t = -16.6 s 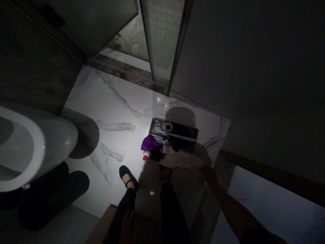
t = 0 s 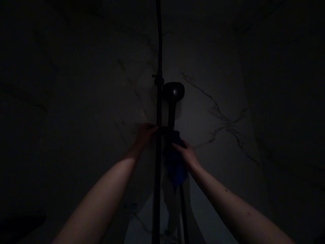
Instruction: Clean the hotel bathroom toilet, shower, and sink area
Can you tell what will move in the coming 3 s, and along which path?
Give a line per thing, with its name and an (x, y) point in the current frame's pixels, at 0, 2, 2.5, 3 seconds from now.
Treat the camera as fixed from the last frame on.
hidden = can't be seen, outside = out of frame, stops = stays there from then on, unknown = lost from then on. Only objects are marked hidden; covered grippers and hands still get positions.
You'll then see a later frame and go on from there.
blue microfiber cloth: (176, 160) hidden (207, 104) (186, 130)

